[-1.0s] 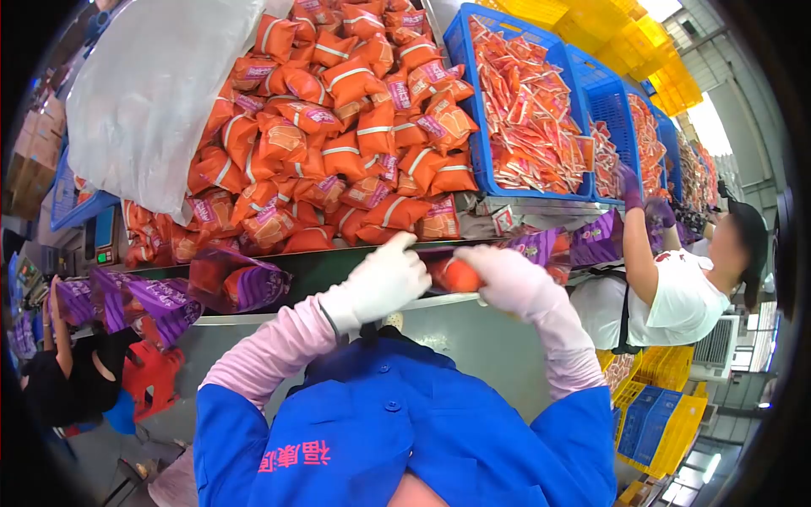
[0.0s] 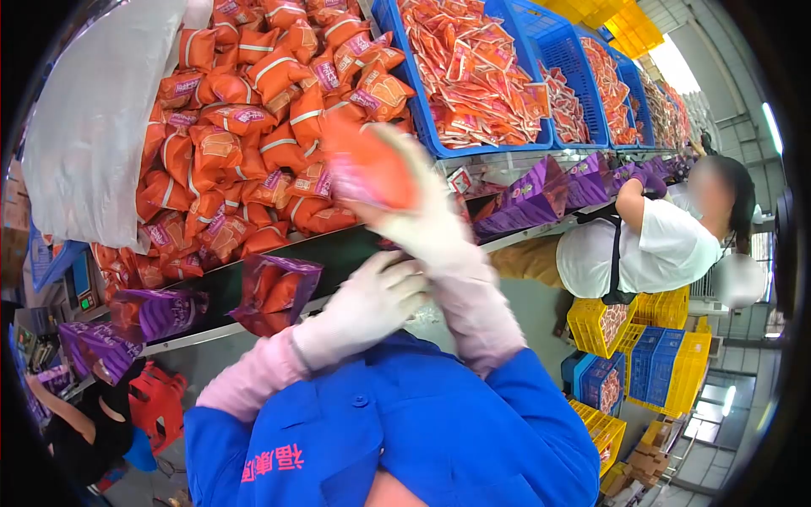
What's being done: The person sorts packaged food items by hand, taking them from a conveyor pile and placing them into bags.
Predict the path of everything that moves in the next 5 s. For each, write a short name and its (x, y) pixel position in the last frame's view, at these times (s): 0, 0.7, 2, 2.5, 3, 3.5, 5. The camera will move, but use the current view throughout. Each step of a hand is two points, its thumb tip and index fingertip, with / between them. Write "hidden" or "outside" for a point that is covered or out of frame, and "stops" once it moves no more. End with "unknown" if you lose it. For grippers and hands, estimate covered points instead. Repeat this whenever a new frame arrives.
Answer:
purple plastic pouch: hidden (325, 266) (403, 237) (319, 269) (273, 245) (245, 287) (245, 287)
orange snack packet: hidden hidden hidden hidden (354, 149) (466, 211) (506, 207)
purple plastic pouch: (526, 203) (526, 203) (526, 203) (526, 203) (526, 203) (455, 234) hidden
left hand: (409, 311)/(421, 292) (337, 320)/(332, 322) (396, 286)/(396, 283) (311, 316)/(306, 317) (306, 304)/(307, 287) (420, 221)/(419, 222) (455, 233)/(474, 216)
right hand: (355, 204)/(378, 129) (312, 279)/(312, 268) (387, 256)/(388, 250) (319, 297)/(321, 293) (313, 192)/(328, 171) (494, 225)/(491, 202) (513, 240)/(508, 178)

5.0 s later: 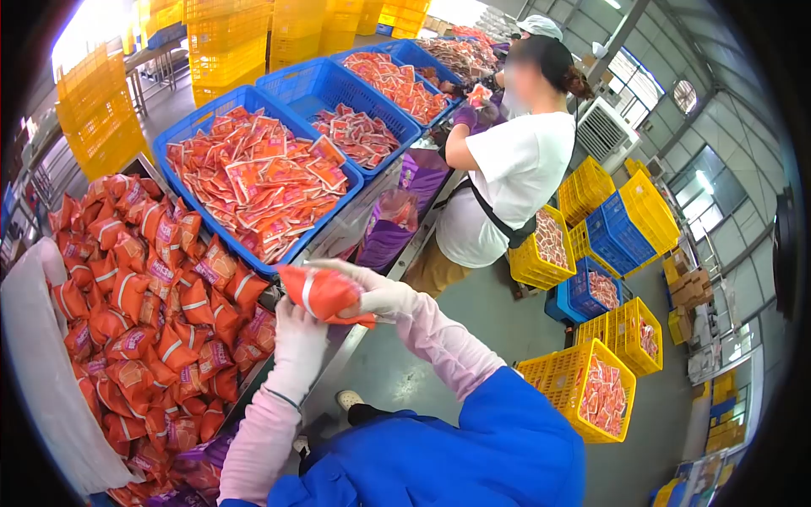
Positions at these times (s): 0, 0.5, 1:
purple plastic pouch: hidden (298, 357) (251, 423)
left hand: (320, 328)/(321, 305) (314, 391)/(313, 394) (262, 461)/(263, 463)
right hand: (344, 314)/(310, 264) (312, 383)/(302, 373) (263, 448)/(251, 441)

